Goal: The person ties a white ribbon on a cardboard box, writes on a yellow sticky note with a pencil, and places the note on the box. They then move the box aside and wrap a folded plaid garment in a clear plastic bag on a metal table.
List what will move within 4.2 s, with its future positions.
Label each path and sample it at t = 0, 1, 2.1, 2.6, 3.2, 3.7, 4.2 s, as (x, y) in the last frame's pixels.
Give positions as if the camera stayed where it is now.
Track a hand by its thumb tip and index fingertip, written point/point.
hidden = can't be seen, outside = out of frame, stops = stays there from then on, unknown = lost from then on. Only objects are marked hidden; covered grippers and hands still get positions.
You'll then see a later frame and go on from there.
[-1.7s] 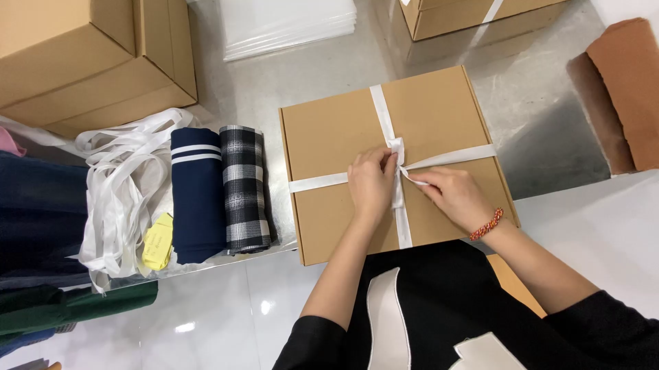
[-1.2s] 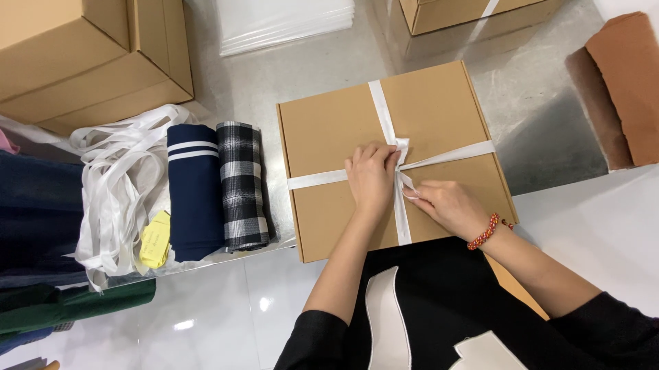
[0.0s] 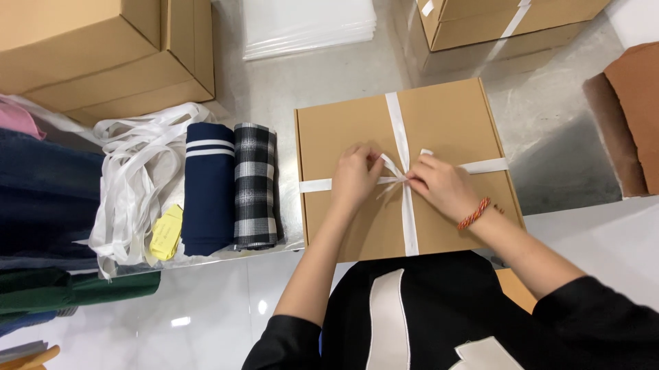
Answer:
flat cardboard box: (406, 171) (406, 171) (406, 171) (406, 171) (398, 172) (395, 157) (384, 161)
white ribbon: (402, 178) (408, 173) (412, 176) (412, 181) (400, 174) (397, 156) (385, 160)
left hand: (381, 164)/(377, 162) (420, 180)/(403, 166) (391, 162)/(388, 154) (369, 171)/(365, 158) (313, 181)/(309, 178) (315, 170)/(312, 176) (311, 170)/(309, 176)
right hand: (412, 184)/(415, 181) (427, 162)/(423, 146) (433, 173)/(443, 178) (424, 170)/(428, 151) (465, 153)/(491, 117) (449, 116)/(472, 87) (441, 106)/(453, 78)

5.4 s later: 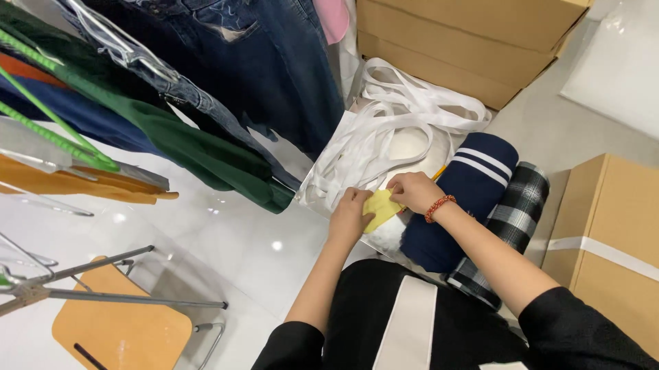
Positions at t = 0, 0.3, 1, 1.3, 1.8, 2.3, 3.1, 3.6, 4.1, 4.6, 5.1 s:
yellow sticky note with handwriting: (381, 207) (383, 207) (387, 192) (397, 200) (412, 188) (401, 178) (409, 181) (420, 180) (412, 175) (413, 170) (410, 170)
yellow sticky note: hidden hidden hidden (402, 212) (400, 195) (398, 188) (382, 175) (398, 191) (397, 207) stops
left hand: (371, 219)/(370, 195) (377, 214)/(373, 193) (381, 208)/(376, 194) (379, 227)/(382, 200) (416, 207)/(403, 175) (412, 197)/(398, 182) (377, 181)/(380, 181) (425, 205)/(413, 163) (397, 185)/(405, 169) (404, 166)/(405, 162) (404, 166)/(406, 162)
right hand: (395, 200)/(390, 189) (393, 201)/(396, 194) (402, 199)/(401, 193) (417, 199)/(411, 198) (426, 182)/(425, 178) (406, 180)/(410, 161) (419, 181)/(420, 178) (433, 173)/(434, 182) (424, 174)/(425, 172) stops

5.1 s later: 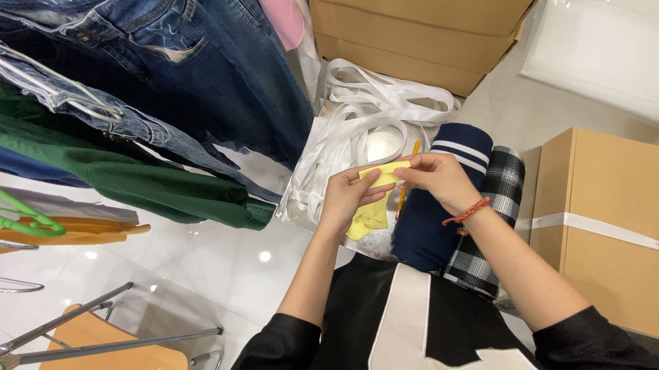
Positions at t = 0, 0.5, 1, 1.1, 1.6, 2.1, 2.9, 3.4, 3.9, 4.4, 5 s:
yellow sticky note with handwriting: (384, 174) (390, 177) (394, 171) (393, 173) (394, 174) (392, 166) (398, 173) (400, 175) (414, 151) (419, 186) (412, 155)
left hand: (377, 172)/(379, 167) (382, 173)/(383, 168) (371, 158)/(381, 162) (372, 158)/(386, 158) (397, 177)/(393, 154) (378, 163)/(393, 152) (397, 176)/(392, 156) (390, 172)/(394, 160) (399, 165)/(398, 149) (415, 188)/(402, 154) (401, 161)/(396, 145)
right hand: (401, 174)/(403, 173) (398, 172)/(394, 169) (415, 155)/(407, 161) (413, 161)/(406, 162) (414, 170)/(410, 160) (413, 167)/(409, 160) (419, 171)/(415, 163) (422, 171)/(417, 163) (424, 153)/(423, 123) (419, 159)/(410, 136) (430, 161)/(427, 146)

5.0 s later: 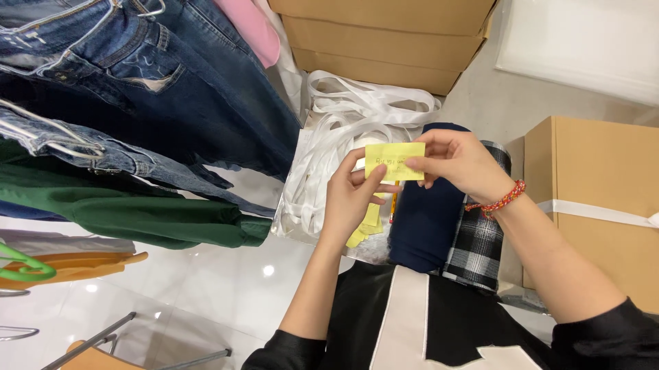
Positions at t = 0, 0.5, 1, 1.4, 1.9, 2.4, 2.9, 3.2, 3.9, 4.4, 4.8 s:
yellow sticky note with handwriting: (394, 161) (407, 174) (401, 172) (386, 187) (385, 159) (389, 165) (388, 167) (385, 164) (387, 167) (390, 175) (396, 182)
left hand: (383, 169)/(378, 153) (380, 178)/(390, 170) (377, 172)/(379, 166) (387, 166)/(381, 149) (381, 175)/(388, 155) (364, 174)/(386, 164) (396, 194)/(380, 153) (379, 172)/(375, 153) (375, 169)/(376, 154) (378, 171)/(382, 159) (383, 173)/(391, 164)
right hand: (412, 165)/(408, 150) (425, 166)/(421, 160) (421, 153)/(416, 134) (409, 164)/(402, 171) (402, 159)/(398, 163) (403, 157)/(394, 140) (406, 161)/(402, 146) (405, 163)/(399, 145) (402, 172)/(396, 153) (404, 172)/(397, 169) (409, 171)/(402, 167)

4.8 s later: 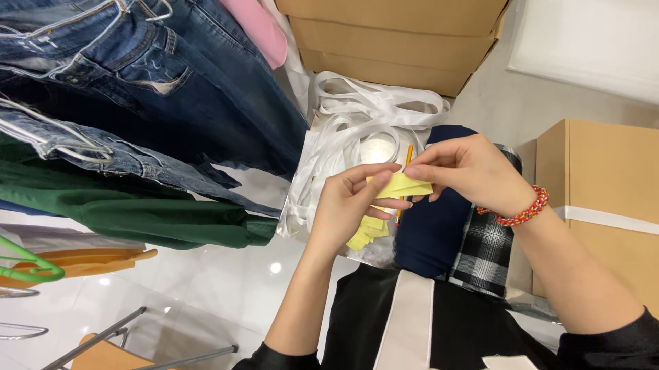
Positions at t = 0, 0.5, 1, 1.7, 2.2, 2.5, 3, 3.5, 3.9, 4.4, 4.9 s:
yellow sticky note with handwriting: (402, 185) (402, 178) (402, 175) (399, 173) (404, 175) (408, 178) (415, 185) (412, 189) (416, 193) (403, 184) (424, 195)
left hand: (388, 176)/(397, 167) (405, 188)/(397, 155) (391, 182)/(396, 152) (387, 170)/(400, 155) (382, 165)/(397, 158) (382, 163)/(398, 160) (388, 168)/(407, 160) (412, 187)/(409, 175) (411, 186)/(409, 183) (386, 179)/(388, 180) (380, 175)/(392, 180)
right hand: (415, 174)/(408, 170) (419, 165)/(415, 159) (419, 163)/(417, 155) (418, 164)/(418, 157) (418, 167)/(420, 157) (425, 169)/(425, 162) (429, 173)/(422, 177) (432, 182)/(424, 182) (432, 186)/(427, 194) (456, 164)/(453, 174) (442, 178)/(441, 183)

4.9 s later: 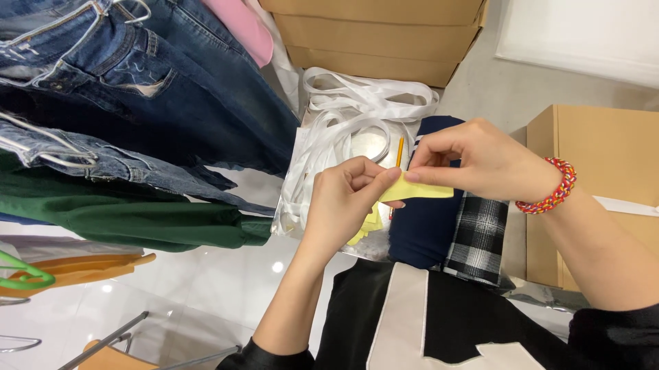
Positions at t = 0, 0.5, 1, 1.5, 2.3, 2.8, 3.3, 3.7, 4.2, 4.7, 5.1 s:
yellow sticky note with handwriting: (414, 188) (413, 187) (389, 163) (406, 170) (416, 167) (420, 162) (432, 161) (464, 169) (655, 217) outside outside
left hand: (369, 170)/(381, 174) (403, 177)/(398, 176) (359, 156)/(358, 157) (385, 159)/(380, 160) (387, 163)/(383, 163) (415, 167)/(412, 172) (408, 173)/(423, 178) (445, 183)/(443, 177) (625, 217)/(615, 215) outside outside
right hand: (431, 170)/(430, 175) (417, 176)/(414, 176) (458, 146)/(452, 144) (421, 163)/(419, 162) (423, 158)/(420, 159) (429, 157)/(422, 155) (447, 166)/(438, 158) (483, 170)/(478, 163) outside outside outside

